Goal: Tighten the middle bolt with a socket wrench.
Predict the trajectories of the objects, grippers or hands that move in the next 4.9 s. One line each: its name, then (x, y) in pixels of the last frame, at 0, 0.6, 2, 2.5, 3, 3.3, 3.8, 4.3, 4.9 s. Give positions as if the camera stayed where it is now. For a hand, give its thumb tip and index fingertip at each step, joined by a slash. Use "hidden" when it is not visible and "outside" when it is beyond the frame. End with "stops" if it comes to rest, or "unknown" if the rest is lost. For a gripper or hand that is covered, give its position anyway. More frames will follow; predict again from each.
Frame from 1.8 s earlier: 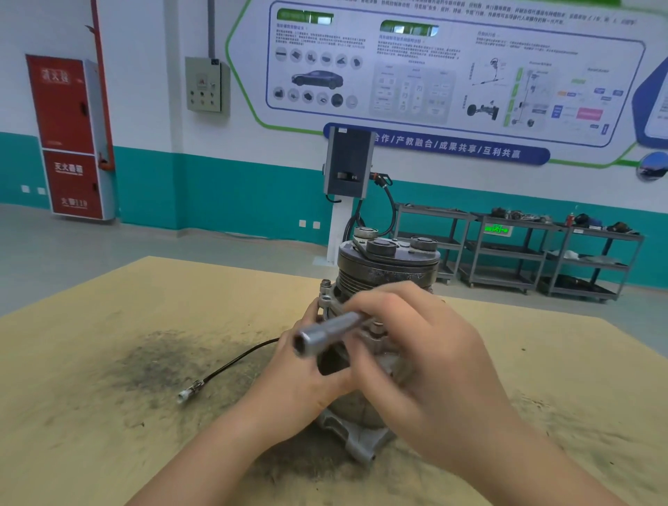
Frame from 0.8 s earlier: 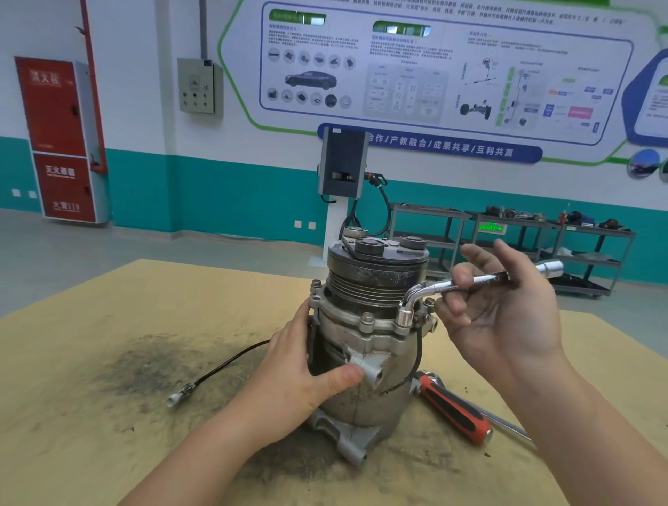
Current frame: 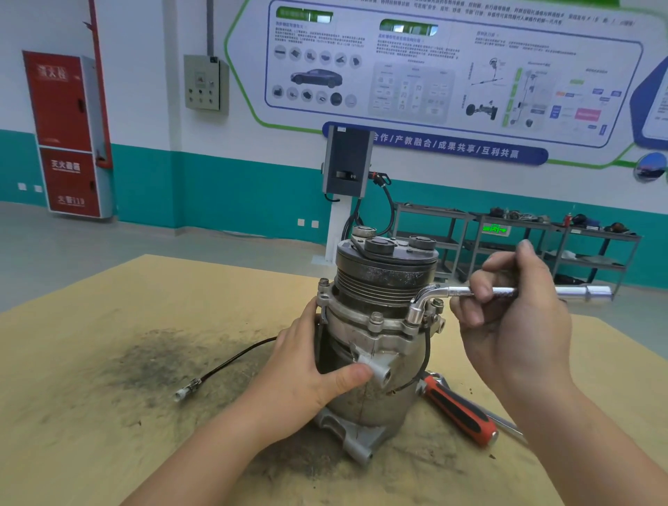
chrome L-shaped socket wrench: (501, 292) (504, 305) (485, 298) (471, 292) (471, 296) (503, 295) (486, 299) (483, 304) (492, 302)
grey metal compressor with pulley: (375, 342) (369, 345) (364, 343) (365, 341) (361, 345) (360, 352) stops
left hand: (373, 368)/(325, 286) (399, 393)/(320, 278) (377, 384)/(332, 284) (372, 375)/(337, 291) (376, 386)/(335, 292) (364, 371)/(307, 272) (357, 342)/(315, 274) (361, 347)/(321, 273) (362, 344)/(319, 273)
right hand: (515, 242)/(495, 269) (512, 263)/(493, 280) (481, 270)/(488, 257) (470, 254)/(463, 257) (512, 265)/(481, 257) (542, 267)/(512, 263) (526, 268)/(493, 268) (516, 273)/(490, 274) (522, 268)/(500, 280)

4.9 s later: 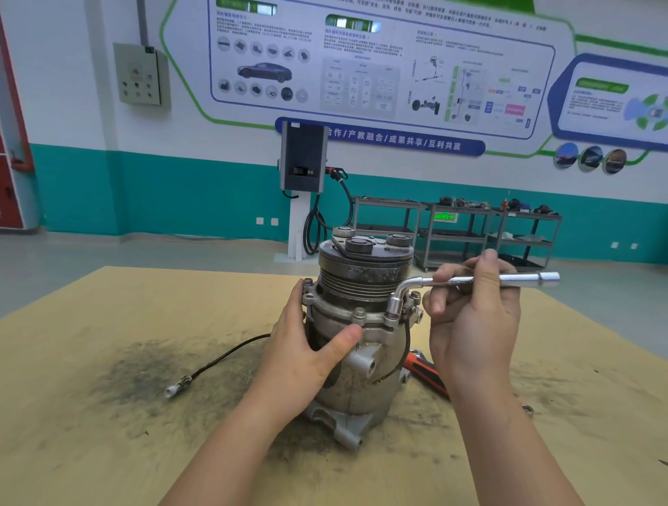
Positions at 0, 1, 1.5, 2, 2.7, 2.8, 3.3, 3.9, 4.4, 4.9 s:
chrome L-shaped socket wrench: (464, 281) (473, 310) (474, 327) (464, 281) (450, 282) (452, 281) (459, 278) (430, 263) (477, 291) (468, 294)
left hand: (365, 327)/(311, 270) (365, 326)/(314, 270) (363, 328)/(310, 271) (364, 328)/(312, 270) (364, 327)/(310, 270) (364, 327)/(309, 270) (365, 326)/(313, 271) (366, 327)/(312, 270) (368, 328)/(326, 280) (369, 327)/(333, 277)
right hand: (485, 252)/(470, 263) (481, 274)/(465, 277) (466, 281)/(449, 283) (485, 260)/(473, 265) (452, 267)/(452, 259) (452, 266)/(454, 260) (458, 257)/(461, 263) (425, 245)/(430, 248) (470, 263)/(471, 262) (447, 260)/(439, 244)

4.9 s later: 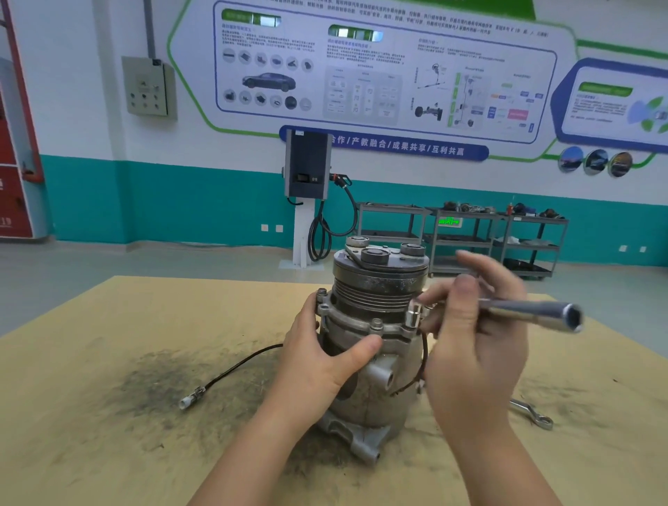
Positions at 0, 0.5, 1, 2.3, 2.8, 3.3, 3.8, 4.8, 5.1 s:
chrome L-shaped socket wrench: (493, 307) (477, 292) (455, 285) (457, 348) (468, 283) (447, 281) (444, 277) (350, 308) (395, 265)
left hand: (387, 339)/(348, 287) (396, 342)/(326, 276) (397, 342)/(326, 278) (397, 340)/(337, 288) (395, 346)/(335, 288) (398, 343)/(335, 286) (395, 344)/(336, 286) (359, 333)/(333, 315) (379, 340)/(321, 281)
right hand: (470, 272)/(461, 256) (475, 271)/(485, 267) (460, 263)/(457, 273) (415, 308)/(407, 307) (458, 272)/(469, 272) (439, 273)/(451, 264) (444, 262)/(447, 260) (347, 315)/(352, 309) (364, 268)/(365, 254)

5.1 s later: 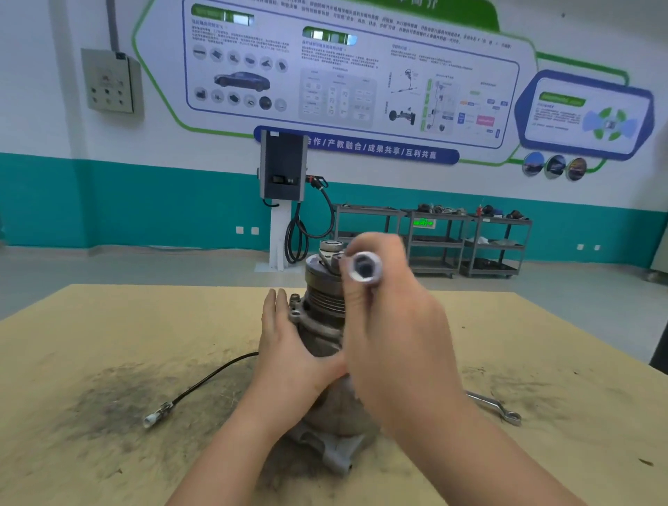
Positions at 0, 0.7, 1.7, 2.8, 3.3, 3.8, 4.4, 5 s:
chrome L-shaped socket wrench: (365, 271) (447, 283) (464, 302) (448, 297) (450, 298) (463, 303) (427, 308) (455, 296)
left hand: (353, 345)/(293, 286) (381, 358)/(291, 271) (392, 360)/(310, 261) (391, 359)/(317, 267) (390, 357)/(313, 266) (394, 359)/(304, 263) (392, 349)/(293, 264) (391, 354)/(296, 269)
right hand: (334, 275)/(334, 260) (436, 276)/(454, 274) (441, 303)/(450, 294) (435, 281)/(425, 264) (428, 291)/(439, 279) (437, 298)/(438, 297) (396, 276)/(386, 266) (430, 290)/(430, 265)

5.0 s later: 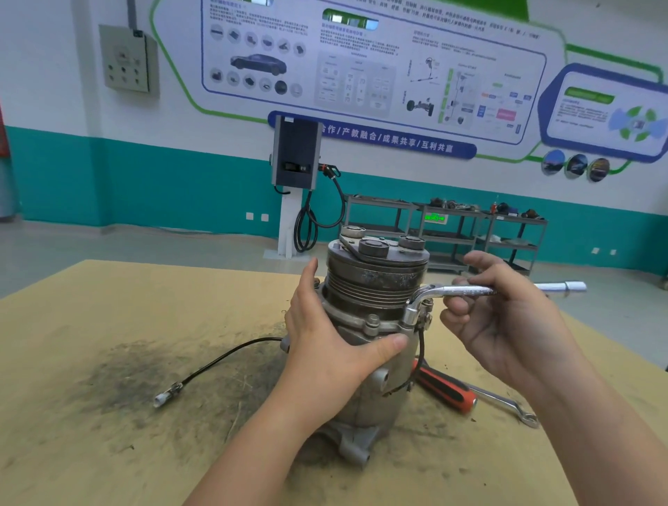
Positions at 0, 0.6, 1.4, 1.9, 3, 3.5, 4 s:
chrome L-shaped socket wrench: (485, 290) (467, 282) (443, 278) (501, 298) (476, 291) (506, 280) (554, 261)
right hand: (458, 282)/(459, 257) (449, 278)/(463, 266) (400, 228)/(401, 246) (477, 268)/(480, 265) (501, 241)/(520, 298) unknown

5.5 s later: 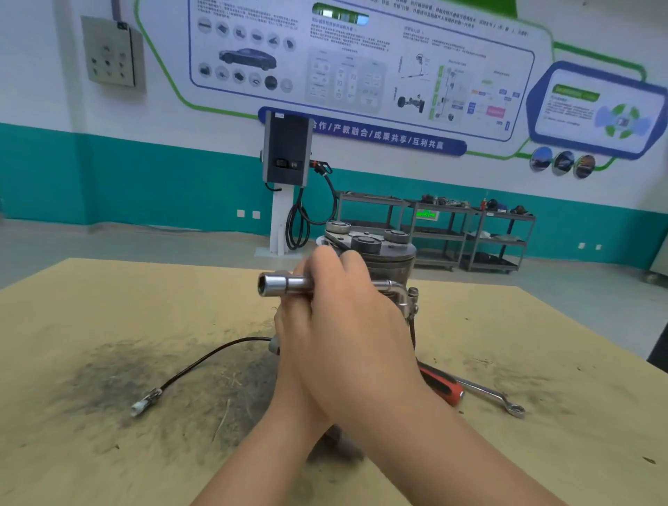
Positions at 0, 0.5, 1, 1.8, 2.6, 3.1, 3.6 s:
chrome L-shaped socket wrench: (329, 285) (495, 280) (461, 275) (407, 324) (465, 278) (475, 282) (514, 273)
right hand: (285, 273)/(307, 280) (537, 234)/(495, 275) (466, 241)/(472, 266) (369, 277)/(367, 305) (467, 266)/(473, 260) (478, 267)/(479, 261) (506, 247)/(501, 242)

